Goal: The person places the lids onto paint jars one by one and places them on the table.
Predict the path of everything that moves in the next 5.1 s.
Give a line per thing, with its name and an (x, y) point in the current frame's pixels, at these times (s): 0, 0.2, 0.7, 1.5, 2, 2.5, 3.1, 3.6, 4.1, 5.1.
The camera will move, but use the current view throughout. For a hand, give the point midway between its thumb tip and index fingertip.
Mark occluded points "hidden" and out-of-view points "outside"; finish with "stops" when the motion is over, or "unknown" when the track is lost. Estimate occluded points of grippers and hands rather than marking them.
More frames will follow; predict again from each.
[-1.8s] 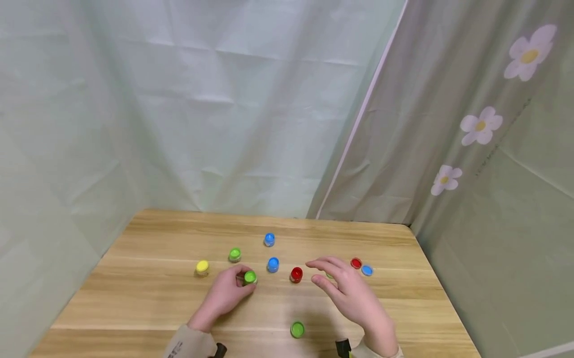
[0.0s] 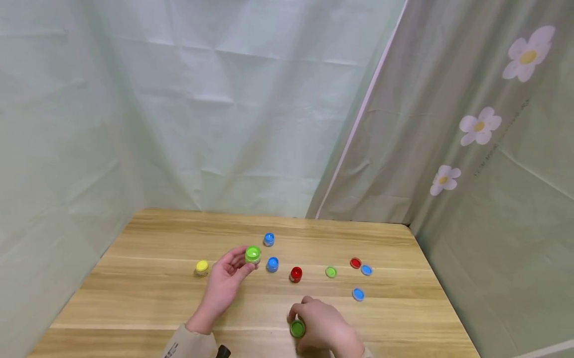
green paint jar: (253, 256) (253, 256) (253, 257) (274, 265) (274, 266) (276, 267) (278, 271) (278, 268) stops
green jar lid: (297, 328) (297, 329) (298, 315) (279, 259) (281, 258) (279, 261) (280, 266) (279, 263) (280, 263) (276, 260)
left hand: (243, 257) (243, 258) (244, 258) (266, 266) stops
right hand: (285, 339) (285, 337) (282, 317) (267, 259) (268, 259) (267, 262) (269, 265) (266, 267) (266, 268) (268, 261)

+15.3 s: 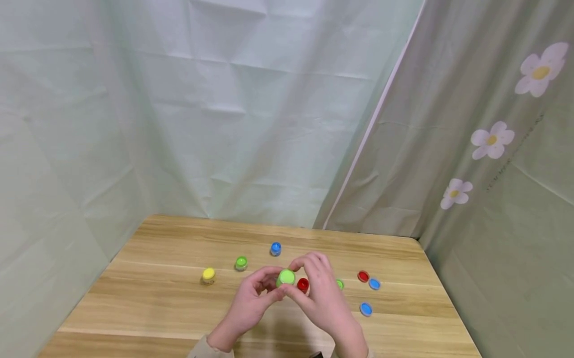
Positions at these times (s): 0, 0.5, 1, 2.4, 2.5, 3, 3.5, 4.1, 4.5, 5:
green paint jar: (284, 280) (283, 280) (283, 280) (284, 281) (284, 281) (284, 282) (284, 281) (274, 281) (241, 271) (225, 268)
green jar lid: (286, 276) (285, 274) (285, 274) (287, 277) (287, 277) (286, 278) (286, 277) (275, 278) (241, 268) (225, 265)
left hand: (277, 281) (274, 279) (273, 279) (275, 281) (276, 282) (276, 284) (276, 282) (272, 282) (238, 272) (219, 268)
right hand: (275, 280) (273, 273) (272, 274) (271, 281) (271, 281) (271, 282) (271, 281) (272, 277) (277, 271) (290, 271)

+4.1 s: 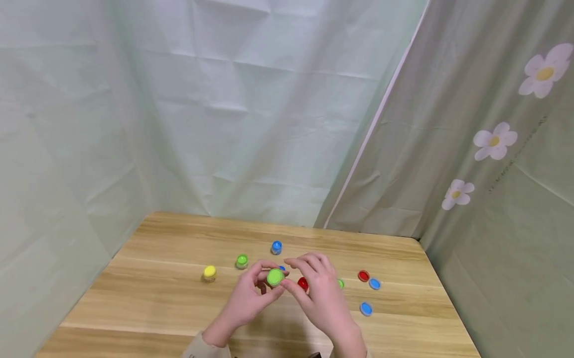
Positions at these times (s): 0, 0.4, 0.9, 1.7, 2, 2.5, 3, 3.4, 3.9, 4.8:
green paint jar: (274, 279) (242, 269) (226, 266) (225, 273) stops
green jar lid: (275, 276) (242, 266) (226, 263) (225, 270) stops
left hand: (272, 280) (239, 270) (220, 265) (218, 273) (217, 272) (221, 267) (229, 262) (232, 261) (231, 264) (237, 255)
right hand: (272, 275) (278, 270) (290, 270) (303, 277) (303, 278) (308, 278) (334, 279) (347, 280) stops

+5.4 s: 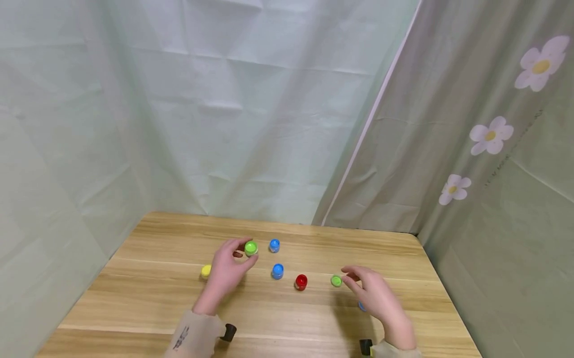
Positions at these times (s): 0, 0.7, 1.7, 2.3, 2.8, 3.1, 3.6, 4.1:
green paint jar: (250, 249) (258, 255) (265, 257) (270, 260) (273, 263) (274, 261) stops
green jar lid: (336, 280) (336, 280) (337, 281) (331, 267) (331, 263) (329, 257) (327, 253) (321, 254)
left hand: (245, 249) (252, 257) (259, 261) (263, 263) (265, 266) (266, 265) (268, 264) (267, 260)
right hand: (332, 275) (323, 278) (323, 284) (319, 267) (318, 264) (313, 256) (314, 255) (307, 254)

